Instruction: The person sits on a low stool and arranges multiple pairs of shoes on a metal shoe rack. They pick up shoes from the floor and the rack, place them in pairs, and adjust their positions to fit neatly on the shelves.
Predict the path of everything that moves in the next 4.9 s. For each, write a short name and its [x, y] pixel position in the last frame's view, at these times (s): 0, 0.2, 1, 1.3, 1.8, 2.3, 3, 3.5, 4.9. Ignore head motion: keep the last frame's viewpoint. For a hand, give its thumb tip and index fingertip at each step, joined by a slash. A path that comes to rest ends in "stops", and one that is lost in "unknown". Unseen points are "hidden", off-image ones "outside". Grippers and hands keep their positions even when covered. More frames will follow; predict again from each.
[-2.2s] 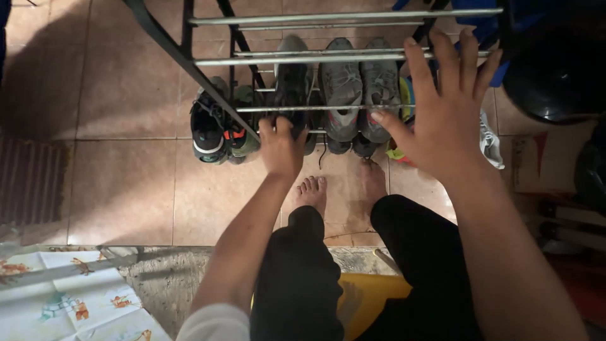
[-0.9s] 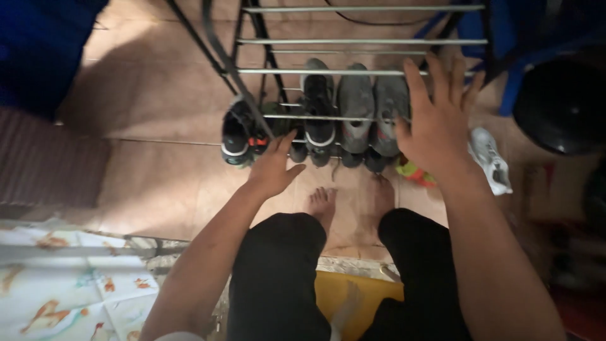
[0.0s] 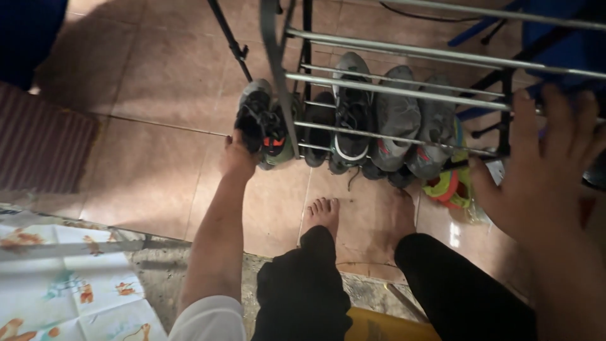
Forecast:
black and gray sneaker: [352, 106] [352, 106] [352, 106] [352, 106] [352, 106] [352, 106] [352, 106] [352, 106] [370, 110]
black and gray sneaker: [252, 116] [252, 116] [263, 198] [271, 212] [294, 198] [301, 188] [313, 180] [310, 177] [328, 115]
gray sneaker with red accent: [397, 117] [397, 117] [397, 117] [397, 116] [391, 130] [408, 213] [374, 211] [354, 191] [354, 191]
left hand: [262, 154]/[239, 130] [260, 154]/[237, 133] [261, 250]/[239, 233] [259, 266]/[242, 248] [280, 253]/[263, 235] [300, 241]/[280, 223] [315, 232]/[295, 211] [305, 230]/[287, 210] [331, 170]/[314, 156]
right hand: [473, 156]/[520, 98] [474, 154]/[524, 91] [420, 185]/[422, 180] [392, 179]/[405, 141] [399, 165]/[404, 162] [429, 225]/[433, 208] [382, 203]/[389, 191] [376, 187]/[385, 150] [363, 159]/[367, 152]

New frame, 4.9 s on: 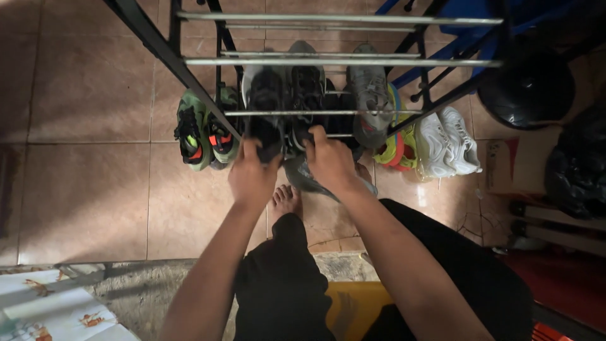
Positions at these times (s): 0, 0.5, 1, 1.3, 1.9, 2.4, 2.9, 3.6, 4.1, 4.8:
black and gray sneaker: [265, 104] [258, 88] [260, 95] stops
gray sneaker with red accent: [308, 177] [308, 177] [308, 177] [348, 224] [357, 205] [345, 187] [356, 159] [355, 144] [356, 133] [340, 113]
left hand: [281, 159]/[261, 148] [274, 140]/[252, 124] [310, 210]/[298, 170] [346, 260]/[364, 181] [383, 248]/[376, 209] [356, 232]/[357, 210] [352, 207]/[361, 185] [317, 177]/[308, 149] [320, 173]/[315, 143] [312, 150]/[318, 142]
right hand: [309, 142]/[311, 135] [298, 138]/[300, 129] [327, 178]/[322, 162] [361, 233]/[355, 232] [377, 223]/[365, 204] [359, 244]/[361, 199] [368, 220]/[376, 196] [366, 193]/[383, 172] [364, 189]/[378, 180] [338, 167]/[342, 166]

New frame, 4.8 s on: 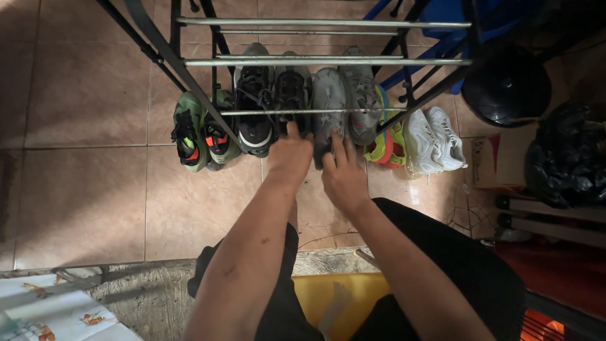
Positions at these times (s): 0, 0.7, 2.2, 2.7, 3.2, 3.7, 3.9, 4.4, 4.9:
gray sneaker with red accent: [329, 112] [327, 90] [327, 88] [326, 87] [324, 84] [327, 88] [329, 90] [334, 95] [334, 95]
left hand: [303, 147]/[309, 140] [303, 150]/[301, 118] [298, 148]/[296, 133] [295, 149]/[297, 133] [294, 147]/[297, 133] [294, 144]/[301, 133] [299, 143]/[301, 129] [326, 151]/[321, 124] [310, 160]/[301, 107]
right hand: [328, 162]/[332, 161] [322, 131]/[324, 125] [322, 136]/[334, 98] [319, 141]/[333, 103] [317, 135]/[333, 101] [343, 148]/[338, 108] [348, 154]/[340, 116] [374, 165]/[365, 125] [364, 161]/[370, 108]

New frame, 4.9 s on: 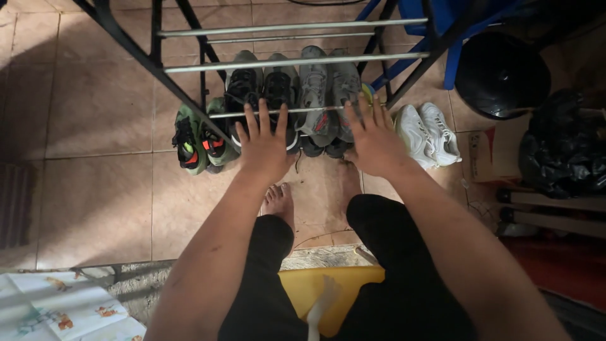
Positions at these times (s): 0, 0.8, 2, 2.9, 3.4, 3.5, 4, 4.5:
left hand: [293, 156]/[282, 106] [303, 173]/[296, 134] [295, 157]/[290, 119] [282, 142]/[288, 121] [296, 130]/[290, 119] [295, 117]/[287, 108] [300, 142]/[286, 97] [300, 144]/[289, 96]
right hand: [346, 155]/[348, 104] [316, 148]/[318, 108] [302, 125]/[329, 107] [319, 139]/[336, 106] [330, 154]/[329, 148] [324, 148]/[320, 142] [336, 139]/[341, 90] [340, 141]/[344, 91]

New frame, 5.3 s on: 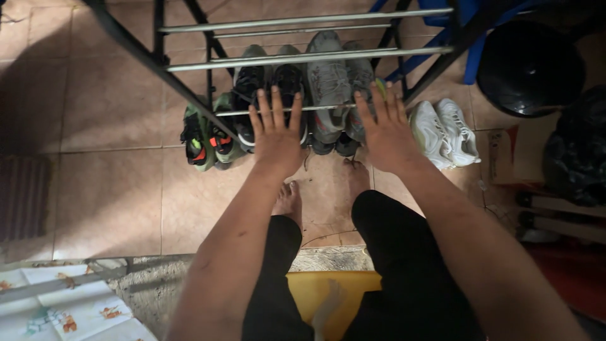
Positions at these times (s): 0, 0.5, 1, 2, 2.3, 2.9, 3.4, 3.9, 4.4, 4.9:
green sneaker with orange heel: [224, 131] [224, 131] [224, 131] [216, 138] [188, 170] [244, 161] [271, 64] stops
left hand: [308, 151]/[297, 95] [309, 150]/[297, 96] [217, 162]/[210, 146] [207, 152]/[202, 145] [183, 192]/[159, 189] [244, 223]/[205, 189] [287, 114]/[260, 99] [245, 148]/[228, 133] [206, 164]/[181, 149] [197, 160]/[183, 162]
right hand: [366, 143]/[356, 92] [357, 147]/[356, 93] [355, 149]/[354, 96] [349, 150]/[354, 96] [347, 152]/[352, 99] [331, 154]/[345, 105] [327, 158]/[330, 110] [328, 160]/[329, 111] [335, 163]/[328, 114] [327, 160]/[332, 111]

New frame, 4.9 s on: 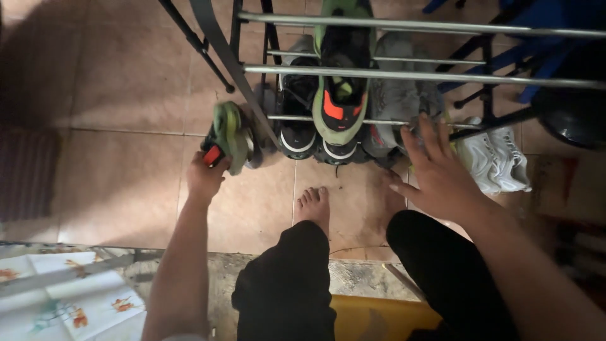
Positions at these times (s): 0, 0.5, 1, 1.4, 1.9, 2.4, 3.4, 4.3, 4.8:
green sneaker with orange heel: [343, 64] [343, 64] [343, 64] [347, 59] [346, 58] [365, 62] [363, 58] [356, 54] [356, 54]
green sneaker with orange heel: [226, 138] [230, 208] [287, 217] [299, 191] [300, 168] [307, 103] [300, 48] [303, 48] [310, 38]
left hand: [230, 159]/[213, 158] [209, 240]/[200, 240] [287, 295]/[245, 247] [321, 265]/[272, 270] [321, 242]/[290, 242] [328, 171]/[305, 167] [321, 111]/[299, 90] [355, 123]/[348, 106] [357, 115]/[351, 99]
right hand: [391, 185]/[405, 130] [391, 189]/[404, 135] [396, 164]/[419, 105] [353, 143]/[357, 107] [348, 134]/[365, 103] [370, 133]/[393, 101] [355, 126]/[382, 96] [407, 151]/[420, 114] [579, 150]/[596, 134]

